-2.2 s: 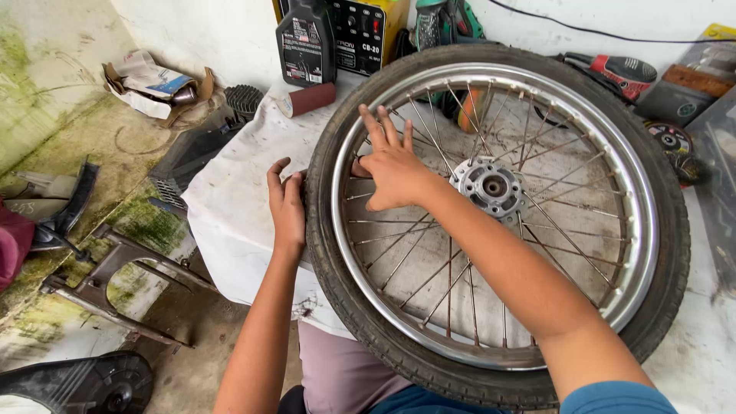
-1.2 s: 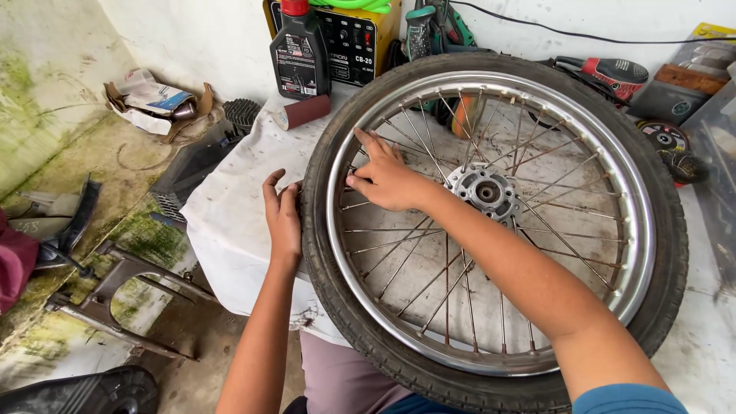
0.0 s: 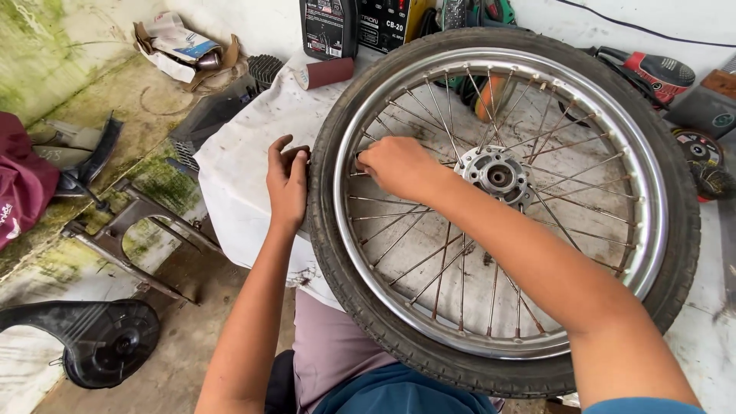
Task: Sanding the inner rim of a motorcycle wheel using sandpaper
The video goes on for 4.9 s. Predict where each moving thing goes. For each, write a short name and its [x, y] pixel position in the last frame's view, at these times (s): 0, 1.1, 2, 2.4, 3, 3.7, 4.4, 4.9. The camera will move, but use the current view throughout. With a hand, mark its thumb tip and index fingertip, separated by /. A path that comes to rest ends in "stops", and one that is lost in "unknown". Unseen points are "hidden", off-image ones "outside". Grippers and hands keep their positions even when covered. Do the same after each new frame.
right hand: [370, 171]/[371, 171] [354, 166]/[353, 165] [354, 167]/[355, 167] [355, 161]/[352, 154] [353, 169]/[345, 173] [357, 160]/[355, 162] [358, 171]/[357, 178] [359, 160]/[352, 156]

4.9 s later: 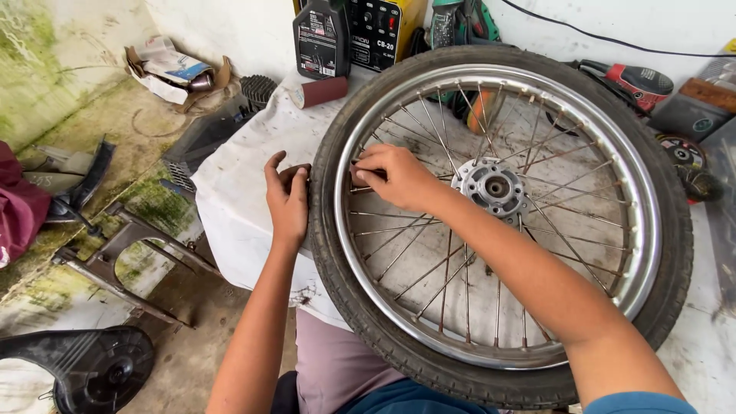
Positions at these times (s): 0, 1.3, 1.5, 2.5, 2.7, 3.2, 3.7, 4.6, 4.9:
folded reddish-brown sandpaper piece: [359, 175] [358, 168] [370, 124] [352, 196] [356, 196] [355, 199] [359, 199] [355, 198] [362, 204]
left hand: [300, 171]/[283, 154] [300, 171]/[284, 154] [298, 172]/[286, 156] [298, 172]/[281, 154] [297, 171]/[280, 154] [297, 171]/[281, 154] [297, 169]/[279, 153] [300, 169]/[287, 155] [299, 184]/[307, 169]
right hand: [358, 174]/[351, 170] [355, 162]/[347, 158] [375, 115]/[371, 100] [368, 200]/[359, 202] [366, 197]/[359, 199] [366, 203]/[363, 204] [366, 204]/[369, 206] [364, 207]/[365, 203] [364, 215]/[358, 195]

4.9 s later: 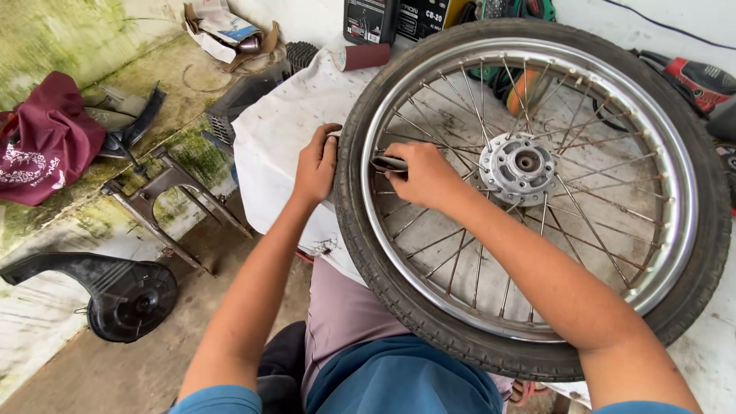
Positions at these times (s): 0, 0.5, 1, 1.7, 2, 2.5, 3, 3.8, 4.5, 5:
folded reddish-brown sandpaper piece: [388, 164] [402, 167] [379, 164] [379, 159] stops
right hand: [388, 175]/[385, 155] [398, 176]/[401, 170] [379, 165]/[377, 153] [383, 159]/[379, 147] [388, 156]/[385, 142] [384, 147]/[378, 137] [385, 149]/[376, 138] [381, 165]/[376, 148] [378, 150]/[376, 138] [377, 157]/[372, 149]

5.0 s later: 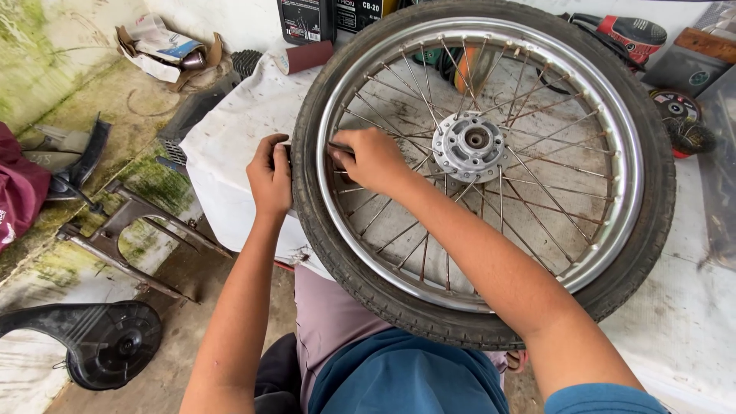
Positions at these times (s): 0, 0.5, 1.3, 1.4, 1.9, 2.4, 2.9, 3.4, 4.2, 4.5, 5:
folded reddish-brown sandpaper piece: [339, 153] [343, 137] [342, 135] [349, 137] [351, 139] [357, 134] [364, 154] [365, 178] [343, 172] [345, 175] [341, 170]
left hand: [275, 147]/[285, 138] [275, 147]/[285, 139] [335, 163]/[327, 146] [341, 165]/[340, 158] [363, 169]/[332, 122] [351, 147]/[351, 123] [284, 147]/[281, 133] [279, 153]/[289, 140] stops
right hand: [334, 157]/[328, 149] [333, 147]/[332, 139] [343, 152]/[328, 109] [347, 161]/[323, 116] [336, 141]/[342, 101] [356, 145]/[348, 131] [366, 156]/[359, 146] [361, 178]/[358, 168] [328, 171]/[330, 172] [341, 180]/[331, 155] [342, 177]/[339, 159]

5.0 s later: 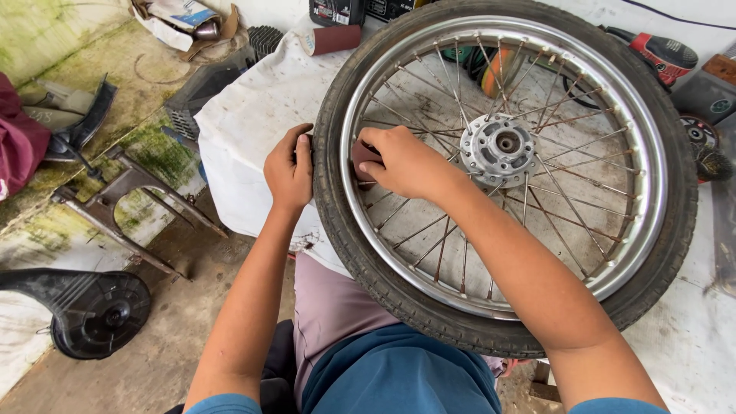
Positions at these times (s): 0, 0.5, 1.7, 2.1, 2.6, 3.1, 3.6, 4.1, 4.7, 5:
folded reddish-brown sandpaper piece: [365, 160] [364, 164] [351, 168] [360, 167] [358, 156] [371, 155] [363, 156] stops
right hand: [366, 168]/[362, 148] [360, 172]/[362, 162] [344, 176]/[341, 171] [356, 178]/[355, 173] [357, 166]/[358, 152] [370, 167]/[380, 152] [362, 165]/[365, 149] [363, 164]/[364, 155] stops

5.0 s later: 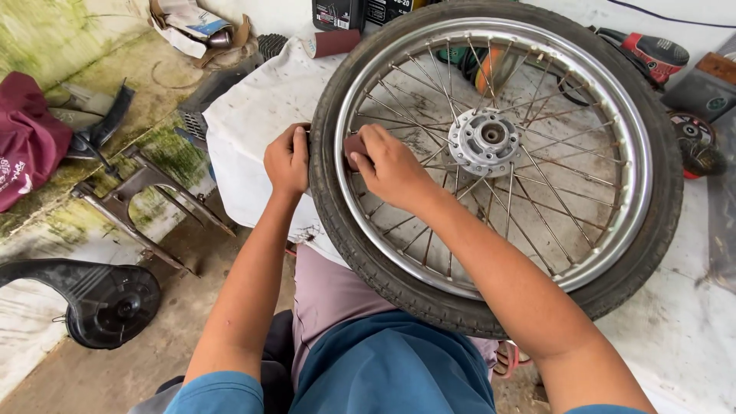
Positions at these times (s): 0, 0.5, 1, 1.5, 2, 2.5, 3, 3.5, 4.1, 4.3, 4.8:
folded reddish-brown sandpaper piece: [354, 147] [352, 146] [354, 142] [342, 154] [350, 150] [386, 148] [367, 172] [359, 183] [358, 184] [358, 191] [347, 173]
right hand: [356, 155]/[360, 146] [354, 154]/[356, 143] [354, 151]/[355, 139] [346, 158]/[346, 154] [350, 156]/[353, 156] [386, 151]/[390, 140] [363, 180]/[371, 167] [368, 187]/[369, 181] [376, 199]/[359, 157] [377, 206]/[351, 177] [348, 181]/[349, 174]

